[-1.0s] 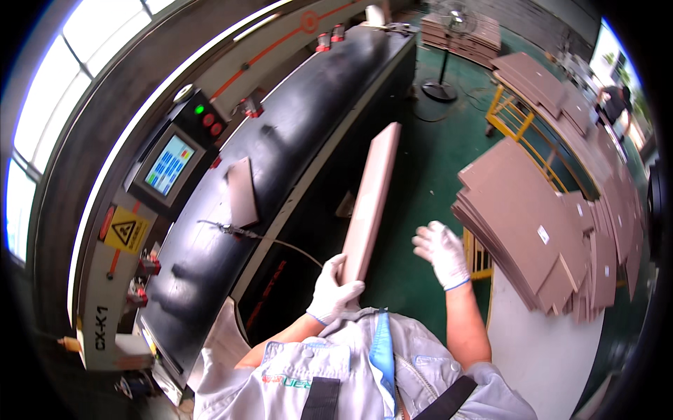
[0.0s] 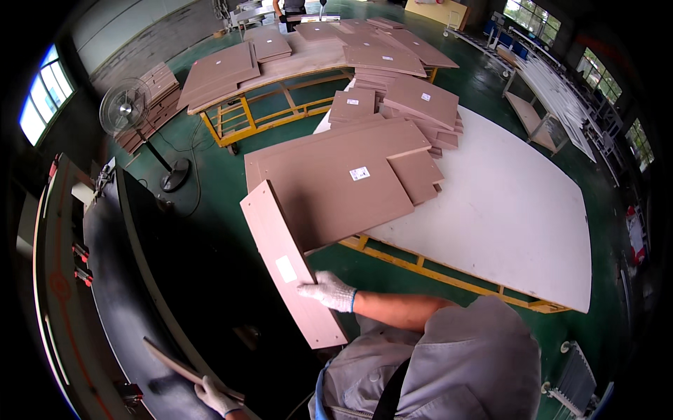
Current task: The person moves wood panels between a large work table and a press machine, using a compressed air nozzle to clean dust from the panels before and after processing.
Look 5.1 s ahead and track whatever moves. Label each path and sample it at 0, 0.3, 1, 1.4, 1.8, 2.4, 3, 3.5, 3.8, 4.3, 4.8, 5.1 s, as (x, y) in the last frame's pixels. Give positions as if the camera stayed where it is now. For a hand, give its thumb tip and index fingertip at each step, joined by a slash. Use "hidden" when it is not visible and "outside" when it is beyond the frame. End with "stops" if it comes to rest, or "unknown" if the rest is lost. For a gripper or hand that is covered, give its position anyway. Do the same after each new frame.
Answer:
long narrow pinkish-brown wood panel: (286, 267) (276, 251) (212, 266) (193, 202) (248, 128) (266, 90) (291, 80) (308, 51) (308, 51) (308, 51) hidden hidden
short narrow pinkish-brown wood panel: (189, 373) (265, 231) (200, 252) (178, 177) (239, 111) (264, 80) (292, 75) (309, 45) (309, 45) (309, 45) hidden hidden
left hand: (209, 373)/(203, 374) (302, 284)/(264, 290) (212, 288)/(216, 287) (188, 208)/(192, 211) (135, 141)/(144, 144) (148, 61)/(154, 67) (174, 35)/(178, 38) (199, 29)/(201, 32) (184, 47)/(185, 48) (147, 77)/(146, 77) (111, 124)/(108, 123) (96, 150)/(92, 150)
right hand: (301, 288)/(298, 282) (289, 267)/(284, 276) (245, 280)/(247, 281) (211, 209)/(210, 213) (247, 130)/(249, 133) (263, 88)/(265, 92) (289, 80)/(290, 83) (203, 37)/(207, 39) (178, 55)/(183, 55) (143, 80)/(148, 79) (105, 149)/(111, 147) (99, 162)/(99, 162)

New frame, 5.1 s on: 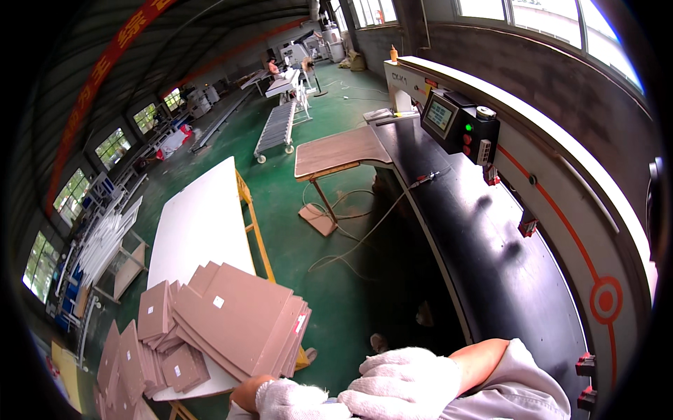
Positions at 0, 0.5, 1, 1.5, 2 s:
left hand: outside (318, 281)/(311, 274) (290, 180)/(287, 175) (247, 181)/(243, 173) (220, 167)/(216, 163)
right hand: (361, 418)/(348, 403) (332, 251)/(325, 240) (302, 164)/(292, 155) (256, 175)/(248, 171) (223, 156)/(219, 153)

